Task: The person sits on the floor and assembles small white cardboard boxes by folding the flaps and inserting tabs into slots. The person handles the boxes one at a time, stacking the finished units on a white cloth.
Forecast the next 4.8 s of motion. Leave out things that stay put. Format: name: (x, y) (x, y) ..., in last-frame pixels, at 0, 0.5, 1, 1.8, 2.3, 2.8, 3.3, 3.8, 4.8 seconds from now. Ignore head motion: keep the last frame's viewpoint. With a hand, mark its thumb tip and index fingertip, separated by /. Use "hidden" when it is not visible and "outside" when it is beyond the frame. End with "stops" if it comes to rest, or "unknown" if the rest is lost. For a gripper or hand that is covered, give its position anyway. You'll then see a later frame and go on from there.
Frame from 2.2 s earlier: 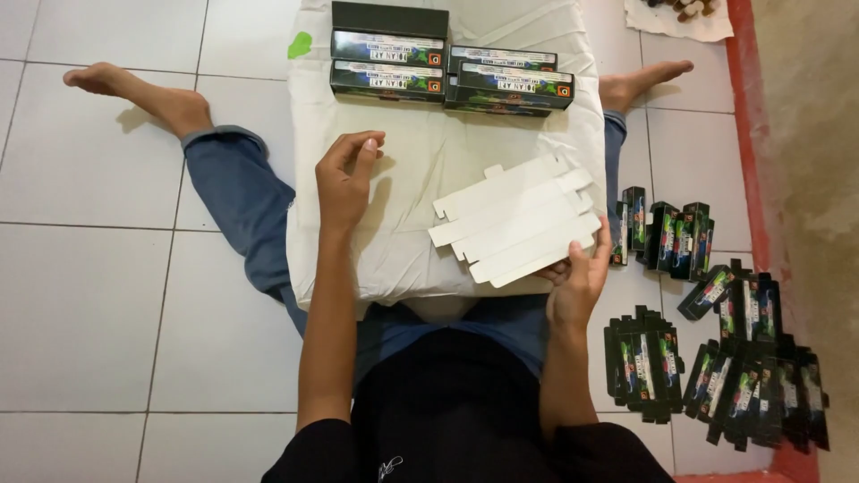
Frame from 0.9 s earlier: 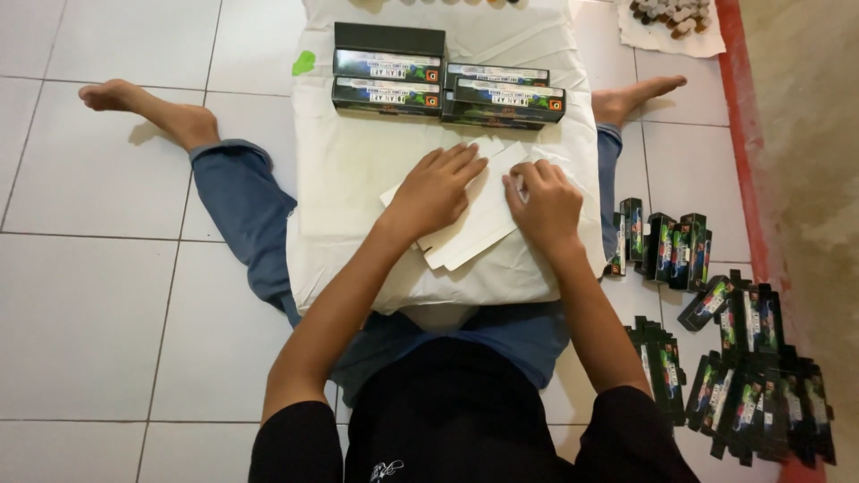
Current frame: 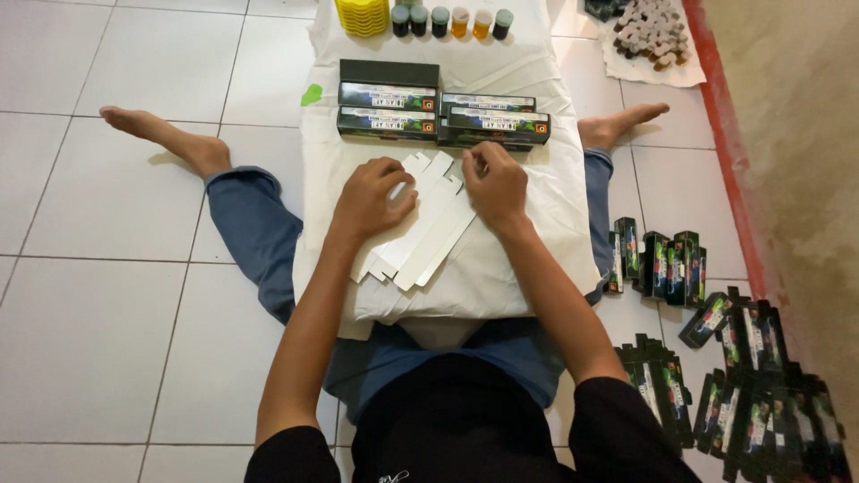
black printed assembled box: (498, 125) (498, 125) (501, 119) (492, 73) (487, 84) stops
left hand: (416, 193)/(411, 183) (418, 193)/(412, 183) (419, 191)/(413, 181) (415, 193)/(410, 182) (414, 194)/(408, 184) (411, 188)/(409, 184) (414, 188)/(411, 183) (407, 182)/(406, 174) (397, 178)/(408, 171)
right hand: (467, 155)/(470, 160) (473, 151)/(475, 145) (490, 138)/(492, 123) (491, 86)/(501, 59) (482, 98)/(489, 66) (423, 177)/(421, 169) (423, 174)/(424, 158) (423, 178)/(417, 157) (422, 178)/(421, 170)

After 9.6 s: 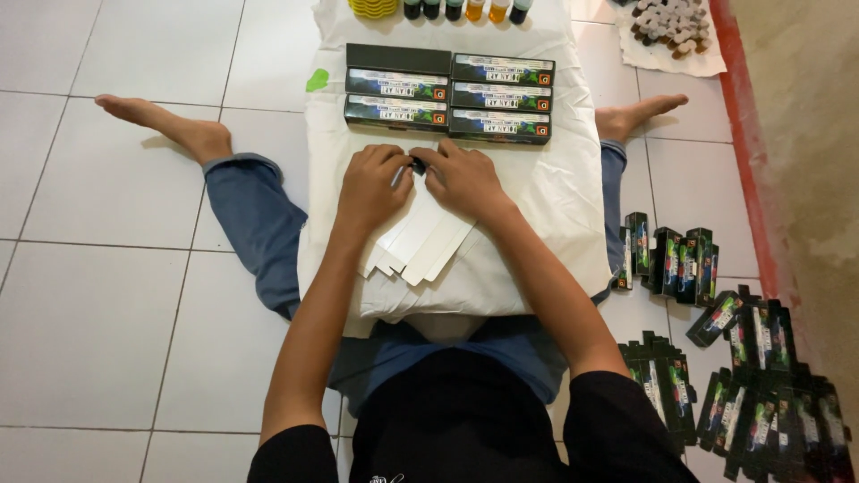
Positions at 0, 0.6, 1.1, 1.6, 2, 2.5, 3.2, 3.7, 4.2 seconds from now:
right hand: (429, 171)/(416, 155) (429, 171)/(426, 166) (431, 170)/(434, 170) (430, 174)/(420, 158) (431, 172)/(419, 158) (427, 172)/(427, 165) (408, 174)/(425, 162) (431, 158)/(431, 154) (425, 151)/(431, 146)

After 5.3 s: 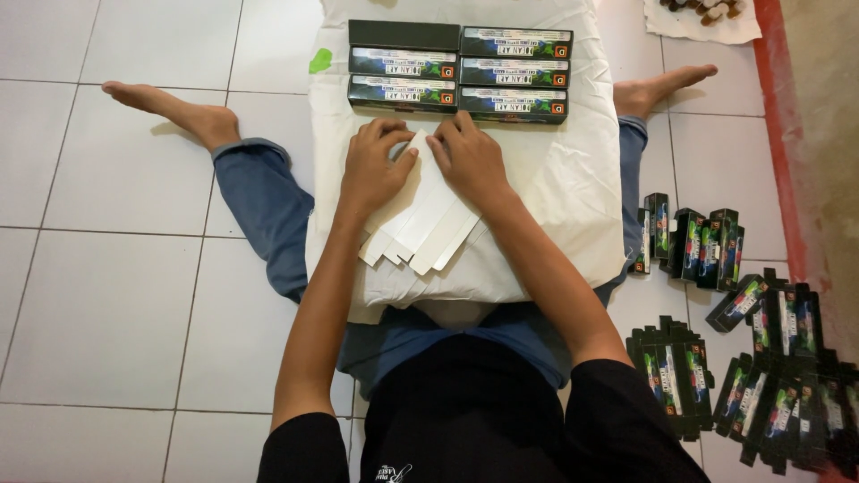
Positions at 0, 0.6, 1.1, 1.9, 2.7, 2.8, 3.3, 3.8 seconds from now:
right hand: (429, 139)/(440, 143) (434, 146)/(425, 142) (434, 146)/(425, 142) (434, 148)/(432, 148) (440, 152)/(440, 155) (442, 151)/(441, 155) (439, 150)/(432, 150) (435, 152)/(420, 139)

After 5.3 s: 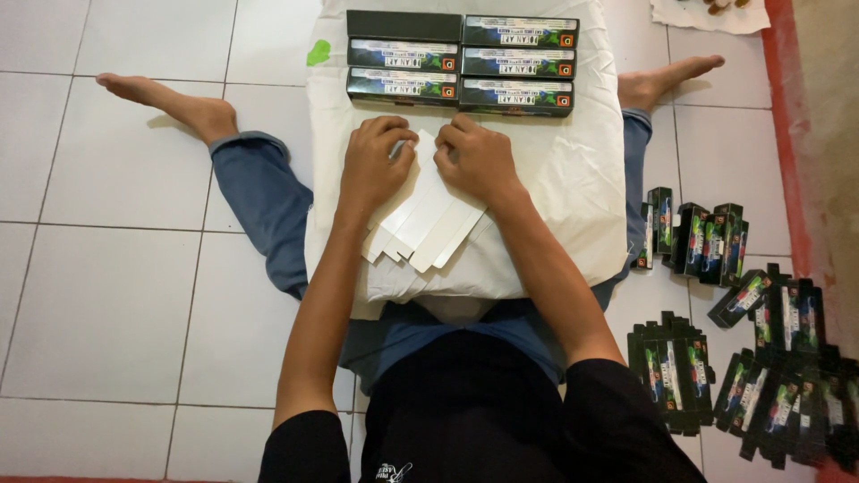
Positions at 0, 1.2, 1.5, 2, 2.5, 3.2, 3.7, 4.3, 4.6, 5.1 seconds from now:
left hand: (410, 143)/(415, 142) (411, 144)/(415, 141) (411, 143)/(415, 140) (409, 144)/(414, 142) (411, 144)/(412, 133) (413, 148)/(416, 134) (420, 152)/(423, 128) (409, 138)/(418, 121) stops
right hand: (444, 148)/(444, 149) (437, 145)/(425, 135) (435, 145)/(433, 141) (438, 149)/(438, 149) (441, 149)/(443, 147) (439, 147)/(428, 134) (434, 145)/(432, 129) (435, 146)/(431, 129) (433, 146)/(427, 133) (435, 150)/(435, 136)

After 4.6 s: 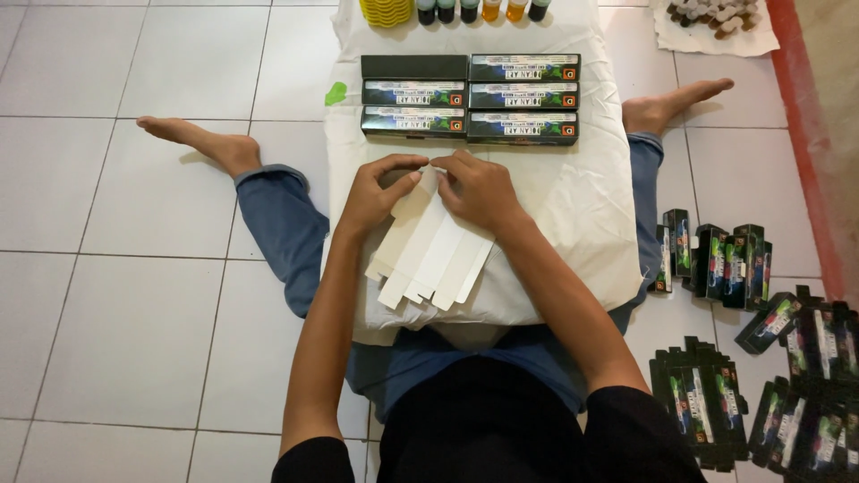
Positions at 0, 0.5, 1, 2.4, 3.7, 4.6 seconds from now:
left hand: (423, 176)/(426, 156) (411, 184)/(423, 157) (411, 191)/(427, 165) (438, 175)/(448, 163) (439, 182)/(447, 166) (444, 192)/(447, 172)
right hand: (440, 176)/(434, 164) (442, 179)/(441, 166) (444, 178)/(456, 161) (454, 176)/(459, 162) (457, 171)/(462, 166) (460, 184)/(465, 173)

